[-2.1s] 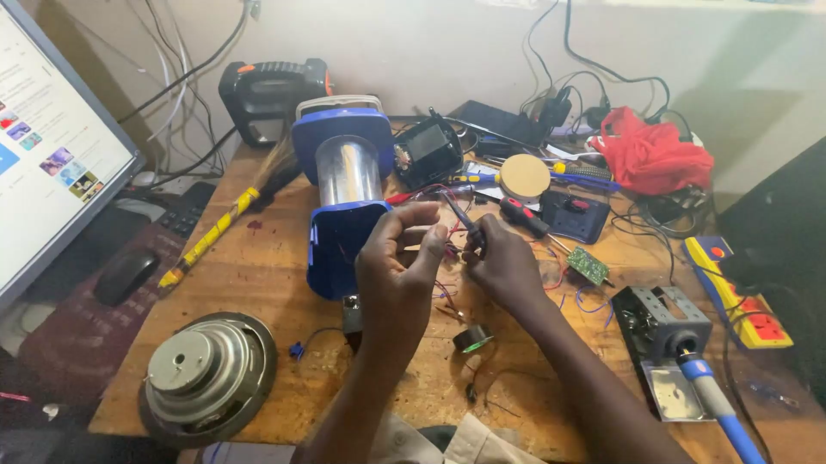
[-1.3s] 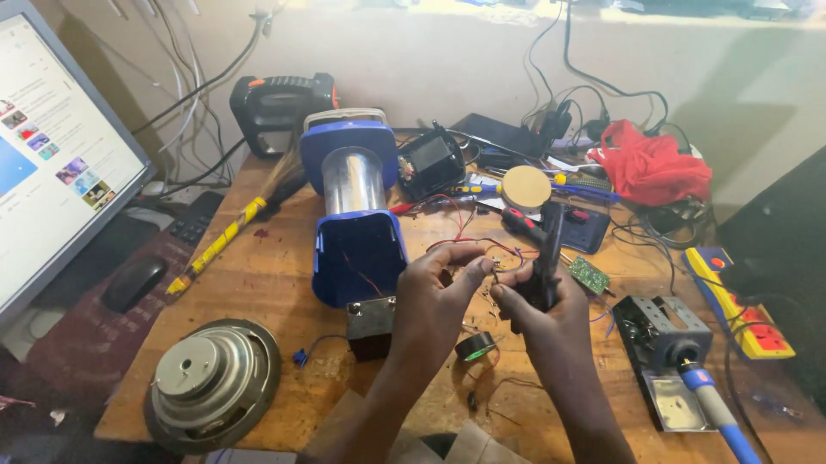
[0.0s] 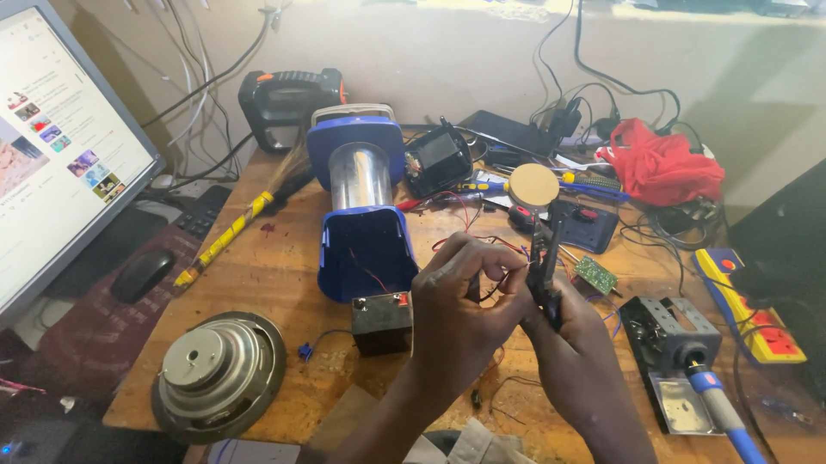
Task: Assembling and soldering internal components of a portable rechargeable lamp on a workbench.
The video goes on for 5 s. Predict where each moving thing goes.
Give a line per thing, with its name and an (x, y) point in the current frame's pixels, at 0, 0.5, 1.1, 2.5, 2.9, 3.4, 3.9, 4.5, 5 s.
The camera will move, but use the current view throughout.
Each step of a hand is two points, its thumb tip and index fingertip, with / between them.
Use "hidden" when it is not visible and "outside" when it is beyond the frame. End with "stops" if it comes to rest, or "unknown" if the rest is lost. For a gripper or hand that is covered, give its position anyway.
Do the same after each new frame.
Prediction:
black needle-nose pliers: (543, 271) (539, 272) (536, 274) (577, 270) (548, 272) (543, 274) (543, 272) stops
short white wire: hidden hidden hidden (494, 254) (519, 254) (514, 308) (528, 338) stops
left hand: (513, 271)/(518, 269) (511, 284)/(516, 278) (510, 276)/(516, 275) (522, 267)/(527, 261) (508, 258)/(512, 251) (505, 261)/(517, 255) (506, 263)/(518, 261) stops
right hand: (515, 291)/(501, 280) (516, 296)/(508, 304) (516, 297)/(525, 315) (545, 277)/(528, 259) (520, 297)/(513, 278) (514, 290)/(506, 291) (516, 285)/(518, 306) (516, 285)/(520, 308) (520, 280)/(518, 295)

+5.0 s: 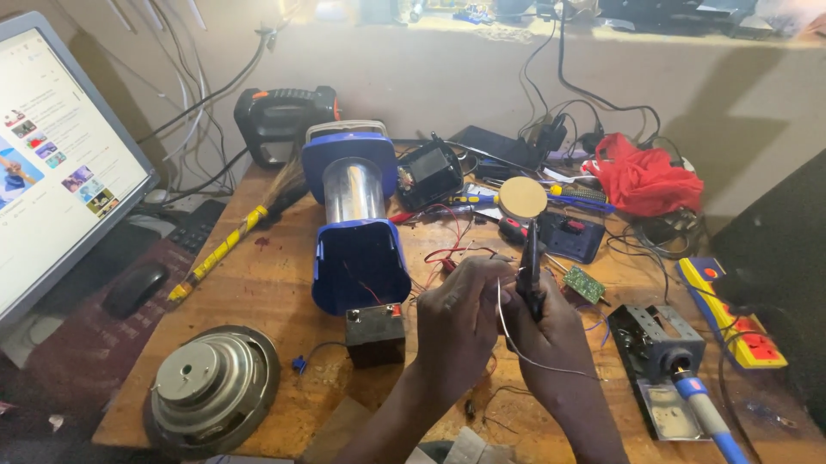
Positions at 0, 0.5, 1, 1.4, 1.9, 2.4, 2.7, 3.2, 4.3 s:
black needle-nose pliers: (530, 276) (539, 275) (518, 333) (514, 345) stops
short white wire: (514, 345) (451, 262) (442, 253) (483, 274) (474, 269) (400, 272) (334, 299) hidden (358, 303)
bundle of wires with red switch: (448, 264) (490, 264) (493, 265) (457, 262) (440, 268) stops
left hand: (499, 275)/(506, 271) (478, 263)/(492, 267) (469, 264)/(478, 265) (498, 284)/(492, 300) (504, 297)/(500, 301) (406, 284)/(412, 271) (325, 275)/(331, 270) (354, 287)/(361, 278) (344, 290)/(361, 280)
right hand: (508, 289)/(506, 303) (511, 289)/(516, 305) (519, 349)/(521, 333) (527, 308)/(523, 289) (509, 293)/(499, 287) (552, 292)/(550, 299) (528, 286)/(523, 280) (476, 304)/(464, 302) (488, 294)/(469, 282)

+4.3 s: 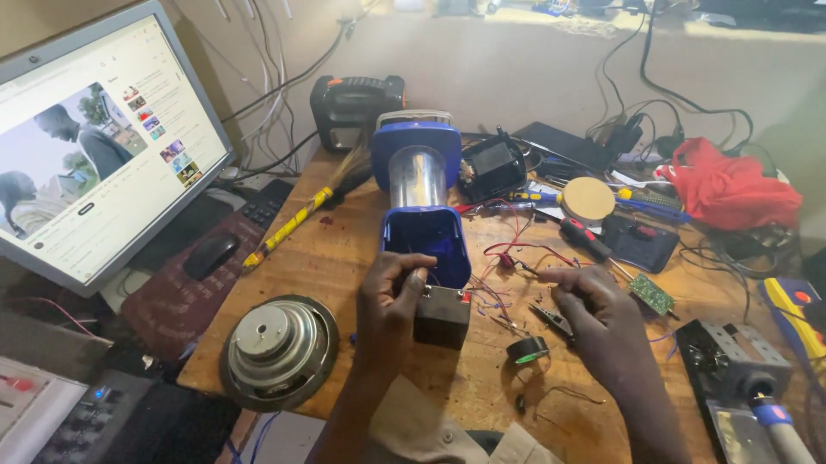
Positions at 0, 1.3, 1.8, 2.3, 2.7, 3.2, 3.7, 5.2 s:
black rechargeable battery: (441, 317) (443, 318) (488, 330) stops
blue soldering iron: (785, 436) hidden hidden hidden hidden hidden hidden (807, 442)
short white wire: (432, 286) (418, 284) (432, 325) (437, 329) (433, 330) (435, 305) (442, 302) (453, 293)
left hand: (420, 272)/(436, 264) (413, 289)/(413, 275) (418, 280)/(422, 274) (414, 254)/(422, 258) (405, 247)/(416, 276) (411, 248)/(420, 254) (424, 243)/(429, 252) (438, 243)/(440, 249)
right hand: (560, 292)/(538, 278) (447, 338)/(459, 305) (496, 349)/(496, 311) (495, 357)/(493, 318) (558, 308)/(546, 293) (591, 261)/(583, 251) (560, 297)/(562, 289) (795, 426)/(794, 417)

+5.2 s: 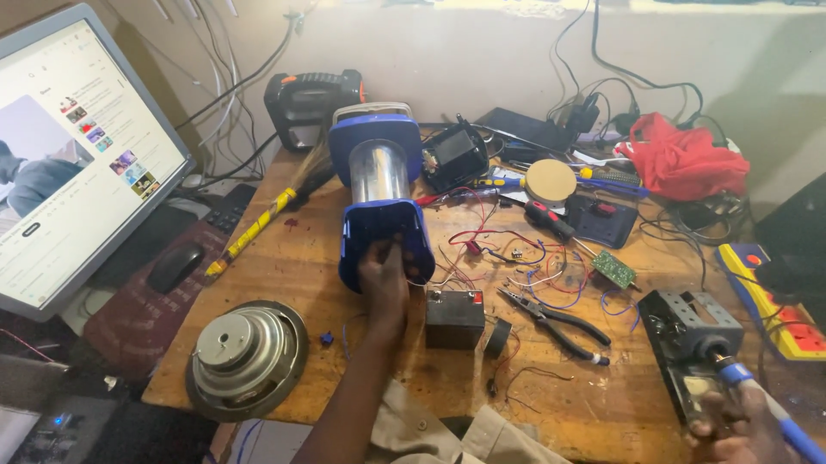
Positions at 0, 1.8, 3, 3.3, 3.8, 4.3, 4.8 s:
blue soldering iron: (761, 400) hidden (484, 245) (483, 246) (458, 233) (460, 221) (470, 296)
short white wire: (418, 285) (417, 282) (409, 283) (407, 292) (414, 263) (415, 264) (406, 284)
left hand: (400, 236)/(403, 242) (396, 238)/(402, 244) (389, 238)/(398, 246) (390, 240)/(397, 248) (398, 248)/(409, 256) (394, 248)/(406, 258) (380, 242)/(387, 252)

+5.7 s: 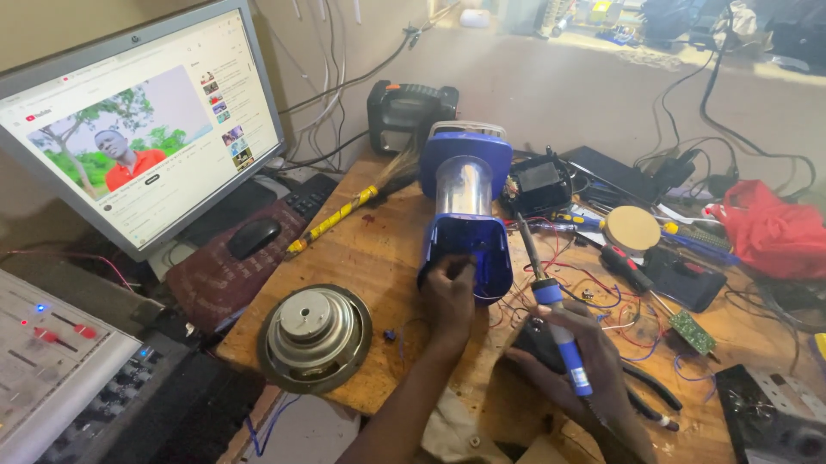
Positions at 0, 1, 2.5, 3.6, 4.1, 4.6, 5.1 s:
black rechargeable battery: (536, 345) (512, 374) stops
blue soldering iron: (564, 338) (528, 319) (517, 320) stops
right hand: (514, 361)/(549, 314) (513, 321)/(498, 295) (503, 323)/(490, 300) stops

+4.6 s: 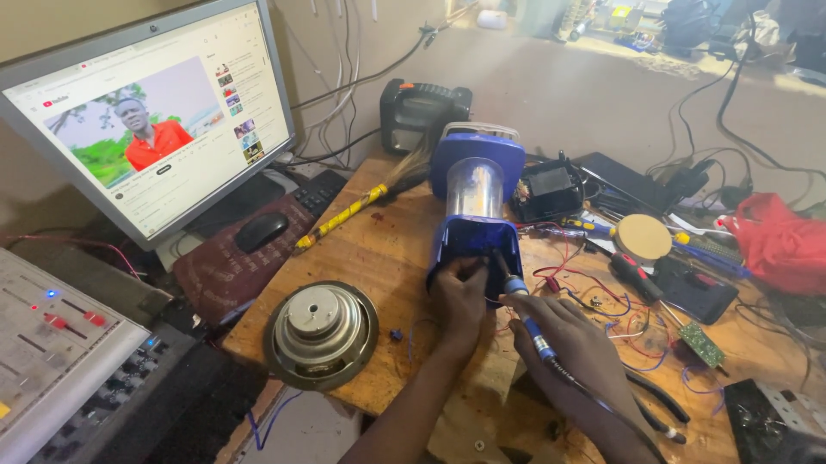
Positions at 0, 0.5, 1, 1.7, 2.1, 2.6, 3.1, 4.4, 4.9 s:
blue soldering iron: (530, 325) (530, 323) (529, 323) (548, 331) (599, 343) (688, 318) (751, 322) (704, 311) (743, 312)
short white wire: (492, 302) (492, 300) (493, 302) (497, 301) (498, 302) (503, 305) (535, 292) (510, 305) hidden
left hand: (487, 264)/(488, 263) (488, 262)/(489, 261) (488, 264)/(489, 261) (487, 260)/(485, 259) (489, 265)/(484, 265) (488, 274)/(482, 271) (581, 288)/(583, 290) (622, 335)/(622, 334) (625, 309)/(629, 304)
right hand: (516, 327)/(502, 302) (515, 327)/(502, 301) (514, 324)/(501, 299) (534, 337)/(519, 308) (572, 333)/(560, 311) (661, 309)/(663, 280) (722, 316)/(734, 287) (673, 336)/(700, 287) (704, 341)/(743, 284)

